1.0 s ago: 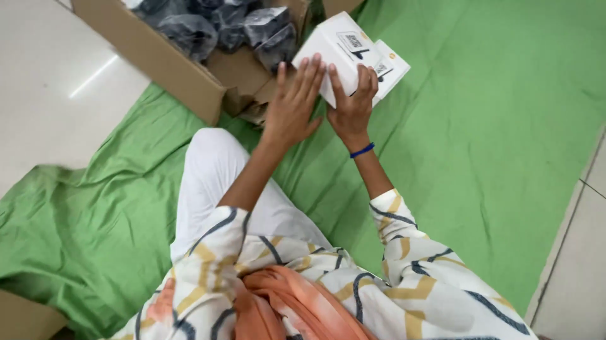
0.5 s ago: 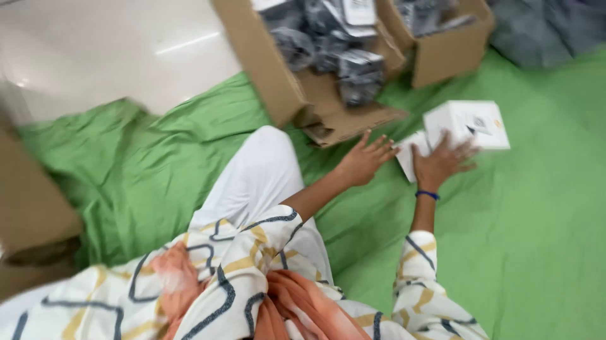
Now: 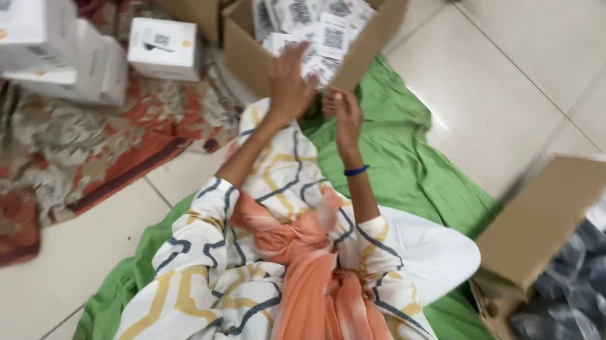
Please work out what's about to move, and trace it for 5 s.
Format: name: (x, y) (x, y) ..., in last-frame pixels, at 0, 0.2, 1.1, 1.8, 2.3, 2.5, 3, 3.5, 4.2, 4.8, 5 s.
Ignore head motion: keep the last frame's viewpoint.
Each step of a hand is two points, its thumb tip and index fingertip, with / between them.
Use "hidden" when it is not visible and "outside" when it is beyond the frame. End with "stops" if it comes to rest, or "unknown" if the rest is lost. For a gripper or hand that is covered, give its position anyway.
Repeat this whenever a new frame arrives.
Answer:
white product box with QR device picture: (164, 49) (142, 49) (169, 33) (439, 168) (413, 159) (412, 153) (399, 163) (399, 162) (392, 171) stops
QR code device in plastic bag: hidden hidden hidden hidden hidden hidden hidden hidden hidden (591, 270) (587, 285)
left hand: (315, 78)/(305, 49) (143, 51)/(109, 33) (157, 78)/(139, 51) (410, 181)/(435, 139) (385, 160)/(413, 150) (386, 160)/(406, 141) (374, 198)/(369, 193) (392, 204)/(392, 176) (385, 162)/(402, 150) (533, 288)/(589, 277) (536, 294)/(583, 272)
right hand: (337, 100)/(329, 93) (166, 85)/(175, 60) (217, 73)/(237, 33) (449, 184)/(470, 159) (466, 178)/(460, 166) (419, 184)/(428, 164) (418, 171)/(419, 163) (411, 181)/(405, 169) (393, 179)/(403, 163) (571, 280)/(596, 278) (605, 290)/outside

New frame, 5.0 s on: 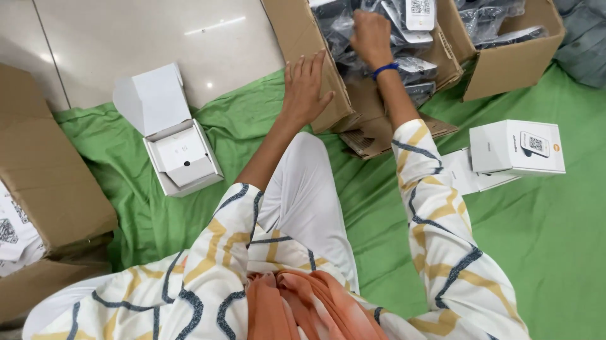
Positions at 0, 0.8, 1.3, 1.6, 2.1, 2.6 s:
QR code device in plastic bag: (348, 40) (153, 227) (150, 249) (149, 259) (162, 187) (174, 184)
left hand: (332, 97)/(321, 51) (148, 232)/(118, 217) (124, 236)/(92, 233) (136, 244)/(119, 244) (126, 157)/(125, 155) (149, 155)/(136, 139)
right hand: (356, 27)/(358, 26) (165, 217)/(155, 201) (143, 222)/(139, 206) (147, 254)/(147, 244) (138, 154)/(159, 153) (154, 152)/(148, 138)

